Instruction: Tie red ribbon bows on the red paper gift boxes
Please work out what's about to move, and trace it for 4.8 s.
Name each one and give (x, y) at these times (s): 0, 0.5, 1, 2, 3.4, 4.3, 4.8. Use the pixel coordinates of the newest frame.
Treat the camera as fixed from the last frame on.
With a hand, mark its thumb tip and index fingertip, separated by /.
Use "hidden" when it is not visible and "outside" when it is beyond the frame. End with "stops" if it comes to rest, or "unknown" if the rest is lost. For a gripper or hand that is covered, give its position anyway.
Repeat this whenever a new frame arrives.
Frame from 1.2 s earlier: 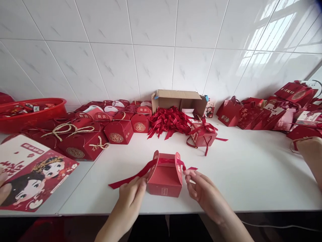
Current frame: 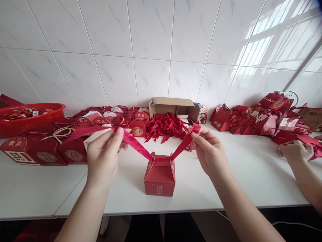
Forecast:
red paper gift box: (160, 177) (164, 179) (169, 182) (162, 186) (168, 187) (168, 183) (168, 182)
red satin ribbon: (160, 159) (154, 149) (156, 146) (161, 164) (166, 145) (167, 170) (167, 170)
left hand: (123, 131)/(126, 130) (146, 116)/(147, 121) (152, 119)/(149, 124) (149, 119)/(149, 124) (165, 133)/(163, 149) unknown
right hand: (193, 134)/(196, 132) (191, 116)/(193, 113) (196, 117)/(198, 115) (195, 117)/(199, 119) (180, 141)/(167, 142) (209, 178)/(208, 167) (180, 176)/(179, 165)

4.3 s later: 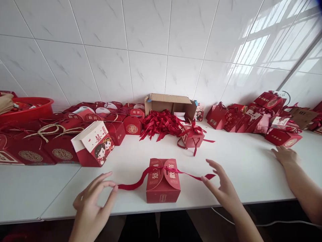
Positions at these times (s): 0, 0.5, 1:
right hand: (204, 176)/(204, 164) (175, 174)/(174, 163) (181, 173)/(188, 187)

